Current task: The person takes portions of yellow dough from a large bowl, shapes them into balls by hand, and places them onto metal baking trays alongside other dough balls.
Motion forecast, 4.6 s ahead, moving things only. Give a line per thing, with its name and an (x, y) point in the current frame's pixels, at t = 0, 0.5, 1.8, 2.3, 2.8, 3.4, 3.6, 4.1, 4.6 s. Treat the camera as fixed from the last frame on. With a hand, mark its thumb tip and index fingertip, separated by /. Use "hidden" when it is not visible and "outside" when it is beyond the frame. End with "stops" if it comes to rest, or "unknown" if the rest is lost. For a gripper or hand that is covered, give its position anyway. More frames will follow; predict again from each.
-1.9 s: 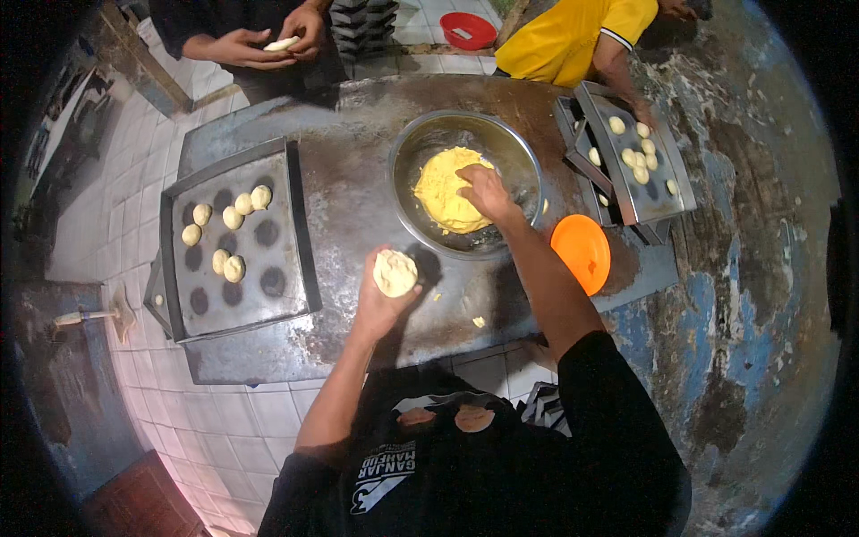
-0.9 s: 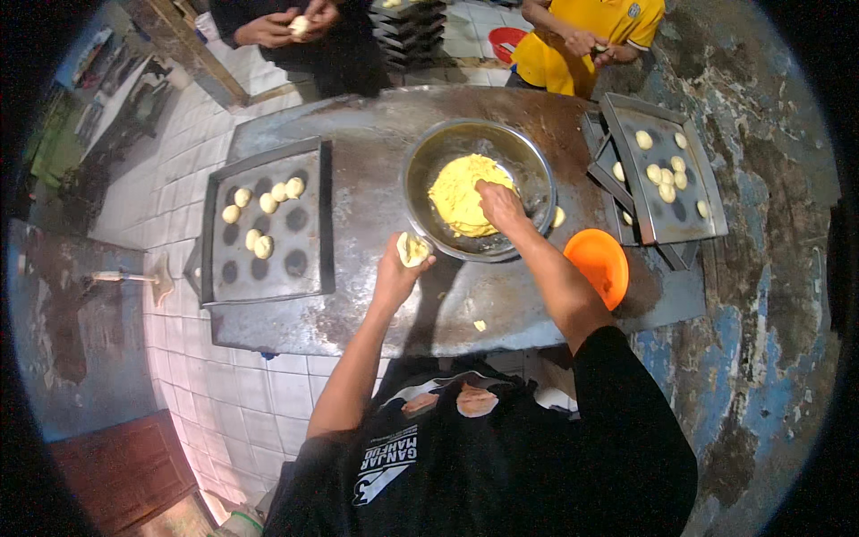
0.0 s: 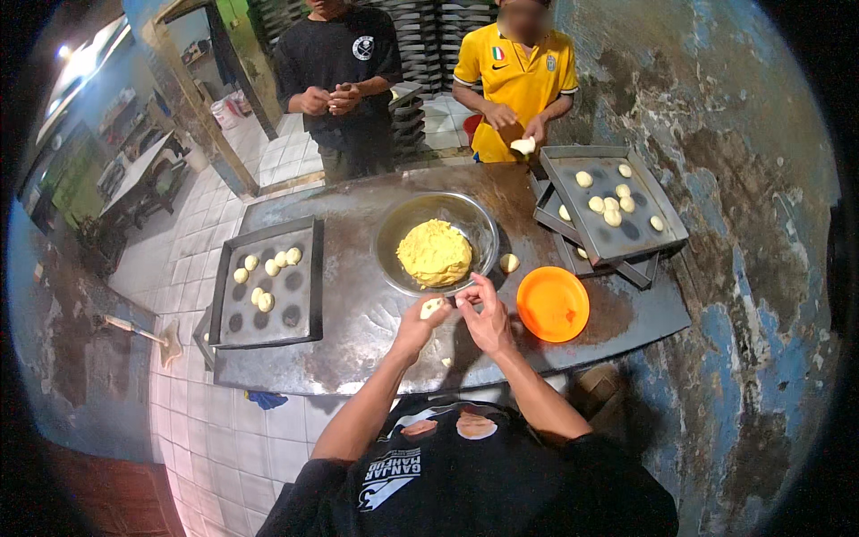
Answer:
pale dough ball: (431, 309) (409, 358) (294, 310) stops
pale dough ball: (266, 302) (266, 302) (266, 302) (266, 302) (266, 302) (266, 302) (266, 302) (271, 364) (375, 366)
left hand: (444, 306)/(444, 297) (427, 364)/(419, 329) (260, 356)/(260, 350) (249, 353)/(250, 347) (261, 398)/(263, 393) (291, 459)/(293, 459) (266, 416)/(268, 410) (251, 355)/(264, 355) (348, 345)/(362, 350)
right hand: (452, 308)/(458, 288) (416, 354)/(406, 326) (292, 312)/(294, 301) (293, 302)/(298, 291) (296, 330)/(298, 330) (311, 359)/(318, 359) (273, 300)/(281, 299) (267, 357)/(270, 348) (367, 364)/(372, 350)

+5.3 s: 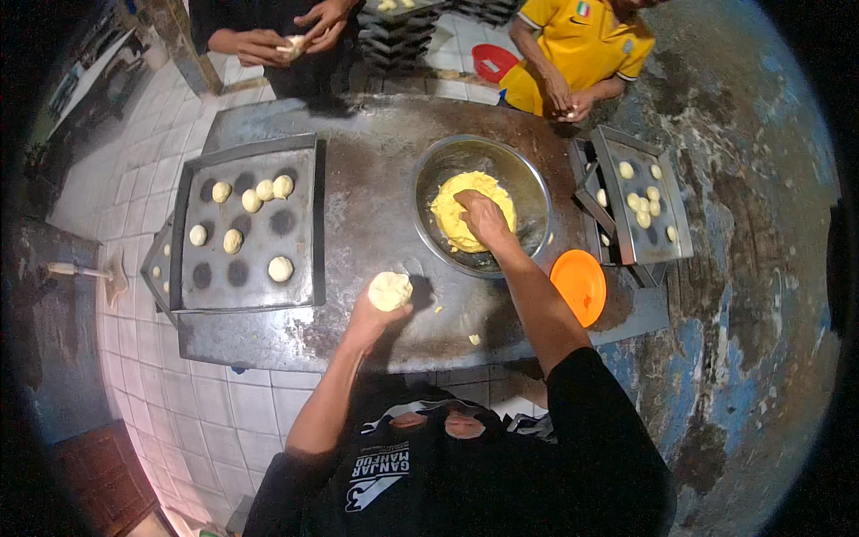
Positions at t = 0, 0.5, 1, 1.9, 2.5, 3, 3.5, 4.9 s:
pale dough ball: (389, 290) (440, 237) (417, 267) (470, 275) (426, 358) (373, 363) (264, 311) (234, 276)
pale dough ball: (232, 242) (232, 242) (232, 242) (232, 242) (232, 242) (232, 242) (232, 242) (367, 332)
left hand: (408, 310)/(397, 278) (454, 247)/(437, 218) (437, 275)/(421, 254) (506, 287)/(492, 270) (456, 356)/(441, 330) (380, 356)/(378, 338) (243, 327)/(246, 311) (336, 325)/(355, 330)
right hand: (461, 210)/(454, 200) (481, 228)/(477, 208) (476, 193)/(477, 185) (521, 281)/(526, 256) (445, 364)/(434, 353) (388, 373)/(377, 347) (251, 306)/(252, 304) (366, 353)/(363, 333)

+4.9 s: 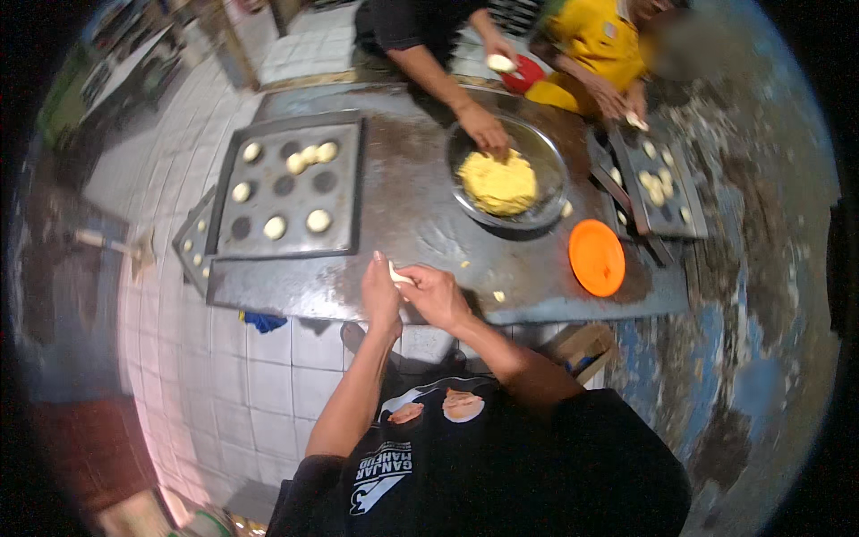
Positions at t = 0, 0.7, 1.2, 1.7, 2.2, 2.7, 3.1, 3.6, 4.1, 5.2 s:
pale dough ball: (399, 274) (434, 263) (439, 190) (497, 209) (497, 261) (402, 265) (278, 249) (241, 225) stops
pale dough ball: (327, 152) (327, 152) (327, 152) (327, 152) (327, 152) (327, 152) (327, 152) (327, 152) (345, 156) (450, 299)
left hand: (372, 253)/(389, 262) (452, 267)/(451, 254) (457, 198)/(445, 177) (515, 228)/(499, 198) (511, 257)/(502, 250) (384, 245)/(400, 237) (266, 241)/(272, 237) (210, 329)/(214, 325) (232, 309)/(234, 302) (454, 302)/(452, 289)
right hand: (397, 283)/(396, 266) (471, 218)/(469, 215) (497, 179)/(493, 178) (521, 208)/(526, 194) (520, 260)/(531, 237) (405, 276)/(411, 246) (275, 237)/(274, 242) (239, 239)/(232, 224) (342, 161)/(350, 140) (465, 293)/(464, 285)

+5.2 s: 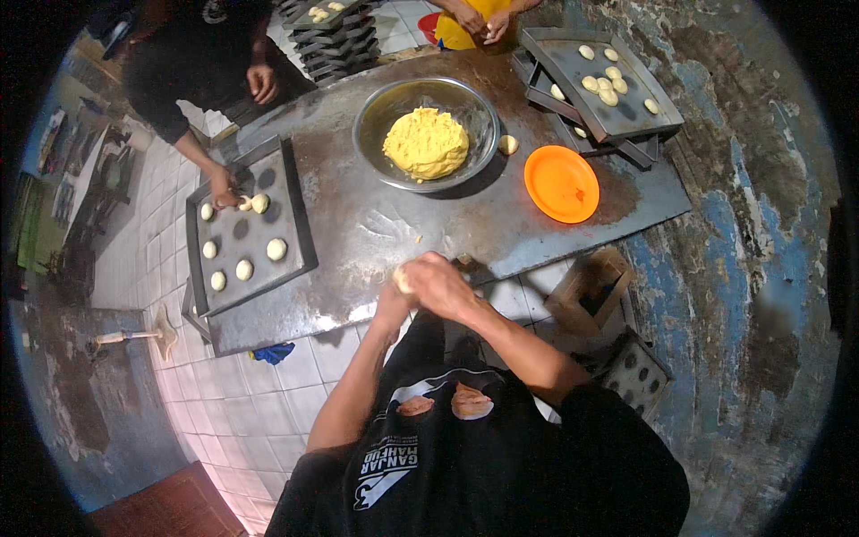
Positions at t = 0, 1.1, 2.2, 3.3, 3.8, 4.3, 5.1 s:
pale dough ball: (403, 279) (432, 163) (379, 256) (235, 231) stops
pale dough ball: (259, 203) (259, 203) (259, 203) (259, 203) (269, 237) (395, 260) (369, 164)
left hand: (415, 279)/(413, 267) (454, 175)/(435, 156) (349, 246)/(370, 228) (221, 320)/(222, 316) (254, 278)/(258, 274) (370, 238)/(389, 244) (398, 180)/(387, 162)
right hand: (415, 269)/(413, 261) (452, 161)/(461, 140) (373, 265)/(373, 243) (241, 233)/(238, 218) (282, 241)/(286, 233) (388, 268)/(386, 257) (451, 148)/(451, 140)

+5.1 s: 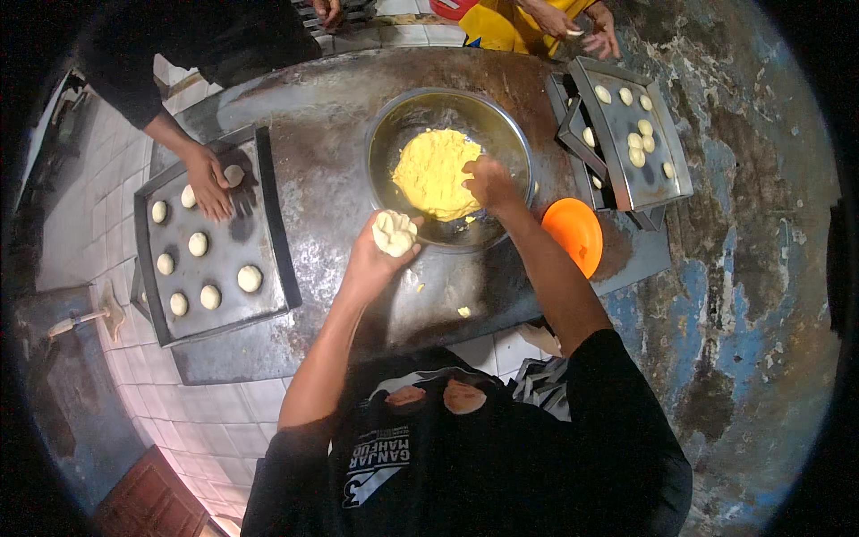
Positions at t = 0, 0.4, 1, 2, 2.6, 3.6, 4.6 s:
square metal baking tray: (212, 242) (212, 242) (212, 242) (212, 242) (212, 242) (260, 348) (253, 476)
pale dough ball: (250, 278) (250, 278) (250, 278) (250, 278) (250, 278) (298, 409) (303, 515)
pale dough ball: (211, 297) (211, 297) (211, 297) (211, 297) (211, 297) (252, 403) (268, 517)
pale dough ball: (179, 303) (179, 303) (179, 303) (179, 303) (179, 303) (215, 390) (234, 514)
pale dough ball: (197, 244) (197, 244) (197, 244) (197, 244) (197, 244) (246, 354) (247, 489)
pale dough ball: (395, 232) (443, 199) (479, 309) (261, 340) (237, 223) (296, 360) (290, 482)
left hand: (421, 246)/(407, 214) (457, 215)/(437, 188) (480, 293)/(473, 267) (253, 321)/(258, 297) (228, 361)/(234, 352) (303, 435)/(308, 436) (319, 526)/(322, 522)
right hand: (467, 181)/(469, 171) (473, 202)/(473, 177) (474, 300)/(488, 272) (264, 307)/(260, 312) (243, 219)/(243, 195) (434, 160)/(426, 154) (268, 496)/(246, 494)

